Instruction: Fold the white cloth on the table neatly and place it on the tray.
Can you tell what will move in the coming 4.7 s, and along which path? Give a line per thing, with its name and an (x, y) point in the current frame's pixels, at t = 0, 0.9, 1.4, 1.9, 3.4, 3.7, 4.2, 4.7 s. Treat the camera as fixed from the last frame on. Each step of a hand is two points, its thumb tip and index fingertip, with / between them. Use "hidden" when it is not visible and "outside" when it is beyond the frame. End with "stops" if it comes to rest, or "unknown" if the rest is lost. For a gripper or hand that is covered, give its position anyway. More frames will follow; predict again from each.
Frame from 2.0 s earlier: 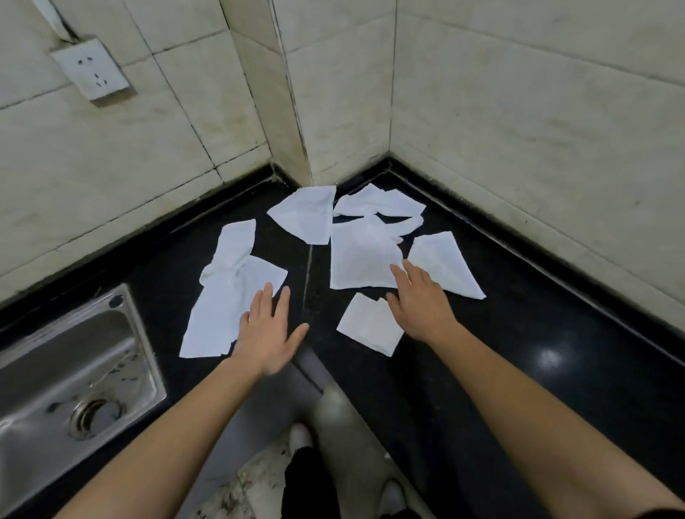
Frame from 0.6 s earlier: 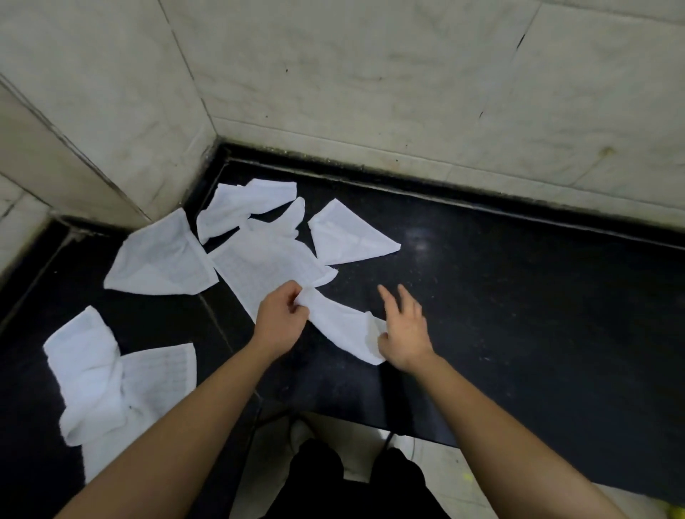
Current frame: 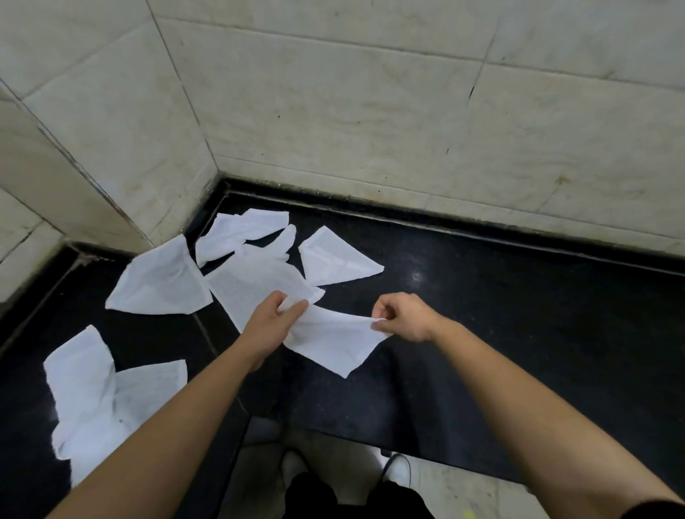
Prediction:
white square cloth: (335, 337) (363, 348) (364, 366) (363, 345) (362, 340) (365, 341) (364, 341) (328, 342)
left hand: (304, 303)/(296, 313) (309, 395)/(319, 392) (323, 406)/(326, 404) (315, 325)/(311, 324) (344, 345)/(331, 314) (372, 355)/(364, 319) (351, 330)/(330, 304) (298, 328)/(304, 329)
right hand: (374, 327)/(377, 324) (419, 386)/(410, 387) (422, 407)/(418, 406) (410, 324)/(409, 320) (396, 329)/(415, 313) (399, 334)/(417, 332) (394, 329)/(401, 332) (319, 328)/(325, 321)

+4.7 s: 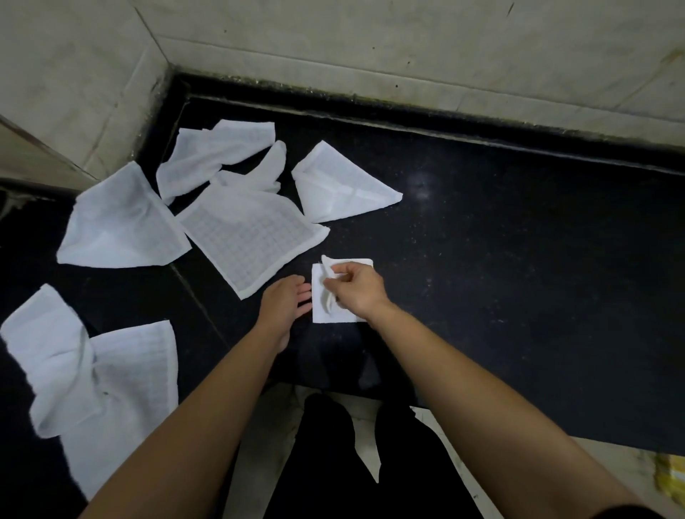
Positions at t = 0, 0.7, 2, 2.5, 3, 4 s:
white square cloth: (336, 293) (341, 293) (343, 294) (339, 294) (359, 278) outside
left hand: (298, 280)/(306, 279) (315, 304)/(311, 295) (324, 312)/(319, 268) (298, 287)/(286, 273) (321, 245)/(347, 271) outside
right hand: (325, 279)/(331, 269) (373, 295)/(370, 284) (364, 281)/(369, 295) (354, 292)/(364, 280) (382, 274)/(367, 253) outside

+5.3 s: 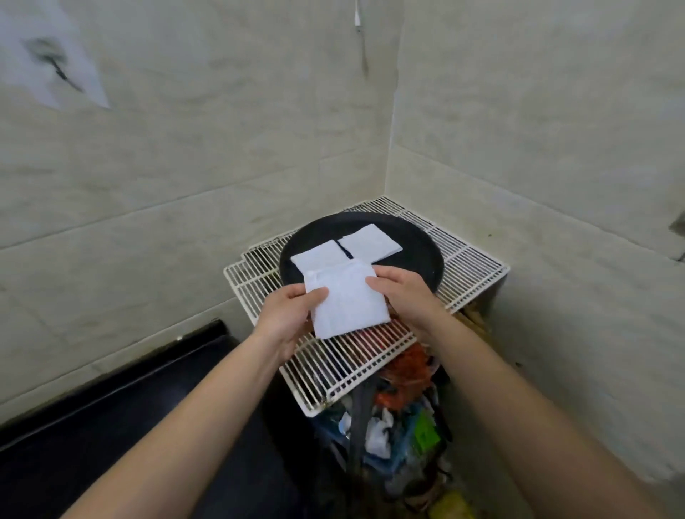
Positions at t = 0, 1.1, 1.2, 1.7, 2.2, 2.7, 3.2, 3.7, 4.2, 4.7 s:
white square cloth: (346, 299) (327, 256) (327, 255) (329, 257) (329, 257) hidden hidden hidden hidden hidden
left hand: (325, 292)/(324, 292) (304, 267)/(294, 262) (303, 268)/(292, 262) (279, 246)/(261, 242) outside unknown
right hand: (370, 280)/(362, 272) (345, 246)/(338, 235) (344, 243)/(338, 233) (333, 225)/(331, 213) (102, 337)/(92, 283) unknown

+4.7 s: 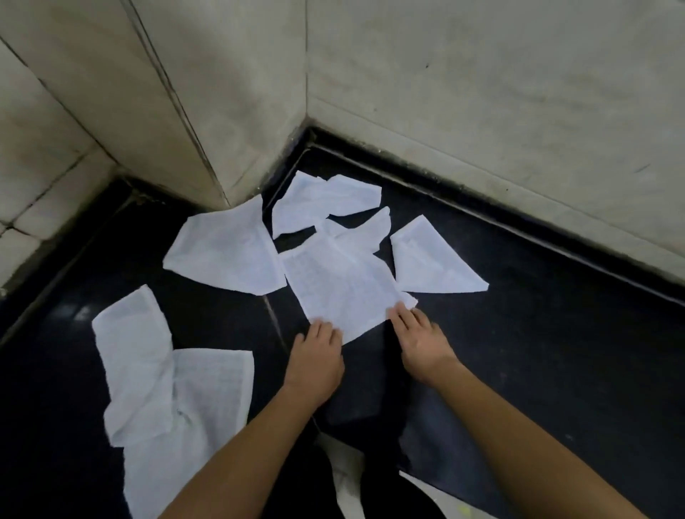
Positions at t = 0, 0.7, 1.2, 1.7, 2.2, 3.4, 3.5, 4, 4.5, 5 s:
white square cloth: (340, 285) (358, 318) (379, 259) (368, 366) (363, 383) (348, 366) (346, 367) (357, 365) (360, 364) (362, 364)
left hand: (336, 364)/(332, 345) (332, 319)/(327, 318) (340, 258)/(348, 243) (329, 435)/(338, 424) (315, 423)/(315, 412) (341, 375)/(327, 341) (339, 376)/(324, 341) (357, 381)/(335, 340) (376, 387)/(354, 341) (378, 385)/(357, 338)
right hand: (410, 348)/(393, 305) (451, 310)/(444, 310) (507, 256)/(496, 252) (447, 426)/(436, 421) (438, 405)/(434, 401) (361, 370)/(365, 335) (364, 370)/(369, 332) (410, 353)/(427, 331) (403, 351)/(409, 357) (407, 371)/(421, 373)

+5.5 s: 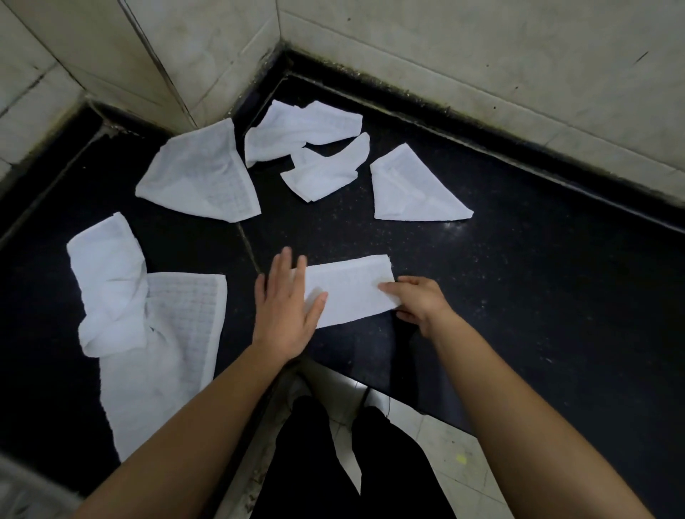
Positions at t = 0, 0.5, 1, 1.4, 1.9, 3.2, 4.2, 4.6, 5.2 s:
white square cloth: (338, 291) (302, 295) (292, 299) (299, 296) (301, 297) (514, 316) outside outside outside
left hand: (322, 290)/(300, 257) (250, 283)/(264, 286) (249, 281)/(264, 285) (286, 309)/(272, 272) (285, 316)/(270, 278) (472, 280)/(477, 282) outside outside outside
right hand: (380, 283)/(391, 283) (309, 278)/(312, 267) (296, 291)/(295, 282) (319, 309)/(318, 267) (327, 279)/(345, 271) (548, 320)/(529, 285) outside outside outside

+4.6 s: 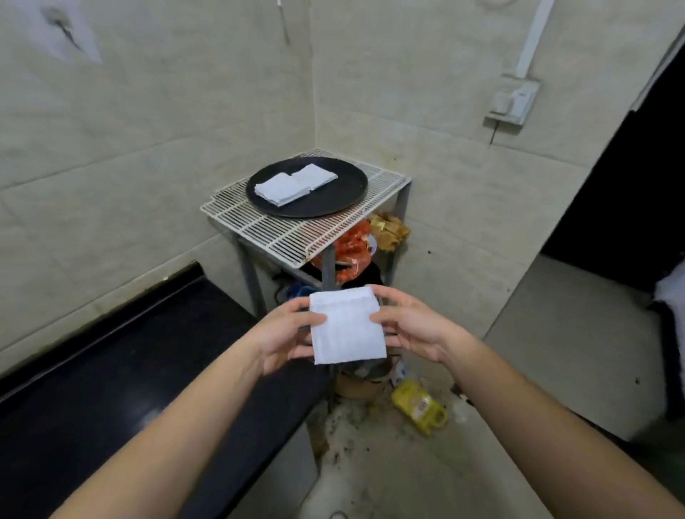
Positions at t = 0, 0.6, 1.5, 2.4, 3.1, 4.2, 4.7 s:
white square cloth: (347, 325) (347, 173) (318, 161) (329, 153) hidden hidden hidden
left hand: (326, 319)/(328, 305) (327, 184)/(327, 180) (296, 177)/(283, 172) (265, 124)/(238, 109) outside unknown
right hand: (371, 320)/(362, 293) (354, 178)/(346, 167) (322, 165)/(313, 159) (301, 105)/(298, 92) (87, 306)/(33, 259) unknown

